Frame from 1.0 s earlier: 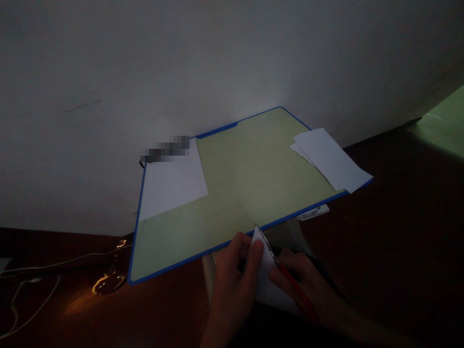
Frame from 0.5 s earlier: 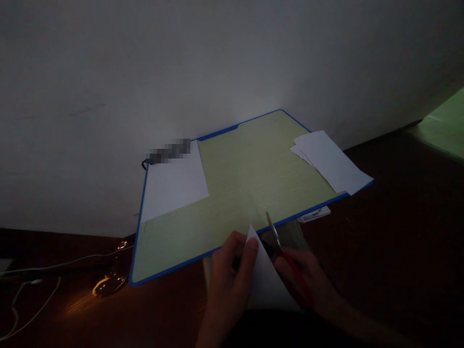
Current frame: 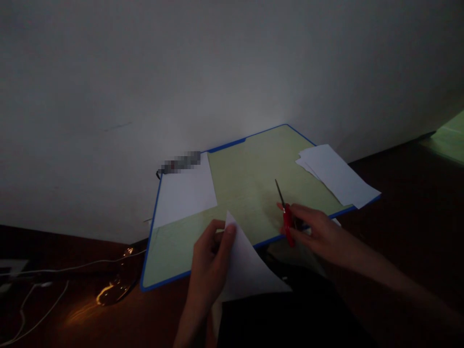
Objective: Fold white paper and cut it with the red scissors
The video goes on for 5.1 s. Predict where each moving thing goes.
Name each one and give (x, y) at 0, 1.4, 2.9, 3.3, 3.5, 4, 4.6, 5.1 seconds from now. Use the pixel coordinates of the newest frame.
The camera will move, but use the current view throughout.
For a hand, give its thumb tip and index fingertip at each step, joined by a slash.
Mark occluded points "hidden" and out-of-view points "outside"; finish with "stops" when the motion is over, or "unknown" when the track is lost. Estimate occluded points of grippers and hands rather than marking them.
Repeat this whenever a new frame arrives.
white paper sheet: (245, 267) (204, 250) (184, 230) (190, 231) (184, 231) (184, 234) (195, 221) (212, 201)
red scissors: (286, 215) (293, 261) hidden (251, 159) (243, 137) stops
left hand: (235, 225)/(234, 237) (167, 203)/(170, 213) (159, 179)/(160, 186) (168, 180)/(169, 188) (161, 183)/(163, 190) (161, 184)/(165, 189) (168, 166)/(174, 174) (195, 150)/(200, 159)
right hand: (281, 227)/(281, 228) (260, 285)/(264, 267) unknown

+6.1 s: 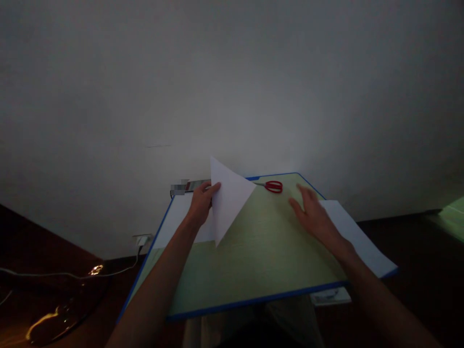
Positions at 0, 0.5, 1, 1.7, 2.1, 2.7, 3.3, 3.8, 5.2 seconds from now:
white paper sheet: (228, 196) (232, 197) (239, 188) (234, 182) (242, 189) (245, 201) (245, 197) (242, 199) (262, 133)
left hand: (223, 184)/(221, 184) (222, 181)/(218, 182) (239, 197)/(219, 177) (214, 177)/(218, 181) (227, 188)/(225, 186) (229, 192)/(227, 192) (229, 193)/(226, 190) (217, 189)/(222, 182) (250, 105)/(244, 104)
right hand: (287, 201)/(286, 200) (245, 185)/(246, 188) (249, 187)/(254, 186) (257, 189)/(255, 185) (263, 175)/(257, 180) (260, 189)/(257, 182) (257, 187)/(258, 186) (258, 194)/(250, 192) (275, 90)/(268, 92)

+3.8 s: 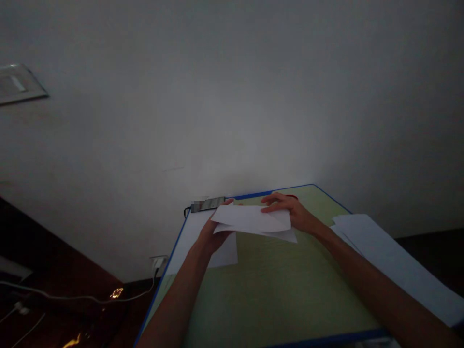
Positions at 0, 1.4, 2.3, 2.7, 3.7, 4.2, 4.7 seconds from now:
white paper sheet: (255, 220) (267, 158) (258, 163) (258, 160) (254, 165) (253, 169) (254, 170)
left hand: (229, 210)/(233, 202) (253, 133)/(247, 132) (239, 118)/(231, 119) (238, 116)/(228, 116) (230, 122)/(225, 125) stops
right hand: (272, 214)/(263, 213) (275, 118)/(269, 118) (279, 123)/(282, 114) (283, 118)/(284, 119) (282, 121)/(282, 124) (282, 123)/(282, 127) (282, 121)/(280, 128)

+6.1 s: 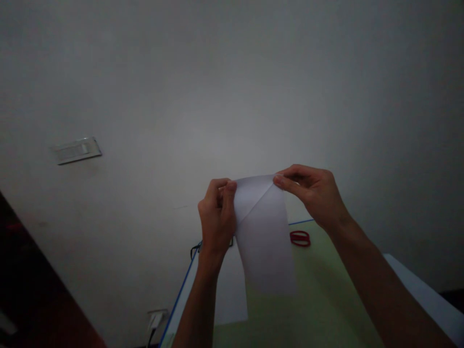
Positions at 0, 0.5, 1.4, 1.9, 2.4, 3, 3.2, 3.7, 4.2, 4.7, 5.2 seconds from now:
white paper sheet: (263, 234) (266, 225) (246, 199) (245, 194) (255, 191) (261, 189) (260, 188) (270, 181) (270, 177) (255, 182) (257, 204)
left hand: (233, 183)/(234, 189) (237, 186)/(237, 204) (203, 180)/(213, 200) (204, 178)/(214, 200) (233, 182)/(234, 203) (244, 186)/(244, 202) (243, 186)/(244, 198) (259, 193)/(254, 200) (254, 192)/(249, 195) (228, 185)/(239, 181) (234, 183)/(232, 191)
right hand: (272, 180)/(274, 182) (278, 174)/(280, 176) (258, 189)/(258, 174) (260, 185)/(261, 179) (268, 179)/(270, 175) (273, 177)/(275, 174) (271, 178)/(275, 174) (281, 173)/(286, 170) (283, 172)/(287, 168) (275, 179)/(272, 183) (273, 179)/(268, 189)

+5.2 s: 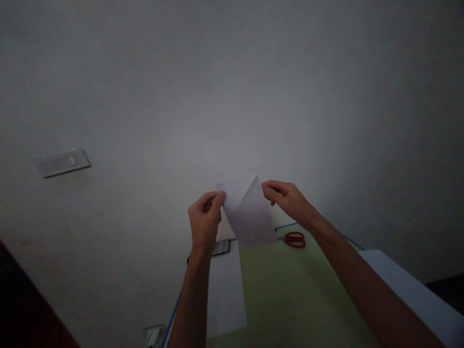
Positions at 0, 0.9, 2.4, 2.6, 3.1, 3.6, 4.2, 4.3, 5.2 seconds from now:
white paper sheet: (247, 212) (245, 227) (251, 235) (252, 240) (249, 253) (247, 254) (263, 246) (266, 245) (281, 219)
left hand: (225, 193)/(224, 200) (226, 192)/(225, 196) (241, 197)/(240, 205) (255, 207)/(255, 212) (257, 219)/(257, 226) (256, 219)/(257, 227) (257, 212)/(262, 218) (257, 214)/(262, 222) (259, 225)/(260, 234)
right hand: (261, 187)/(257, 196) (254, 188)/(255, 188) (266, 180)/(267, 163) (259, 203)/(253, 188) (262, 214)/(262, 215) (275, 199)/(272, 200) (258, 206)/(260, 209) (258, 205)/(259, 209) (288, 178)/(289, 180)

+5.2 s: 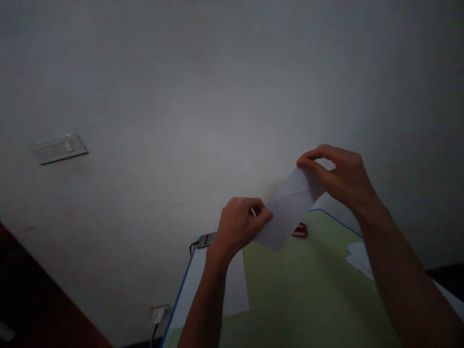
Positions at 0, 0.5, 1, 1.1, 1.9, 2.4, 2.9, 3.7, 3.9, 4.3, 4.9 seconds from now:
white paper sheet: (289, 206) (299, 190) (289, 194) (284, 197) (268, 221) (277, 212) (278, 207) (291, 221) (290, 220) (293, 227) (280, 222)
left hand: (265, 212)/(266, 221) (251, 212)/(253, 219) (255, 197)/(255, 191) (263, 200)/(262, 195) (262, 205)/(261, 211) (251, 208)/(251, 213) (246, 200)/(243, 206) (252, 207)/(256, 208) (249, 208)/(252, 209) (252, 202)/(253, 204) (246, 199)/(245, 206)
right hand: (299, 162)/(299, 165) (336, 149)/(335, 151) (298, 164)/(298, 167) (289, 170)/(288, 172) (274, 196)/(268, 186) (287, 188)/(286, 191) (286, 190)/(280, 185) (264, 204)/(263, 208) (265, 206)/(264, 209) (264, 204)/(263, 207) (276, 202)/(274, 205)

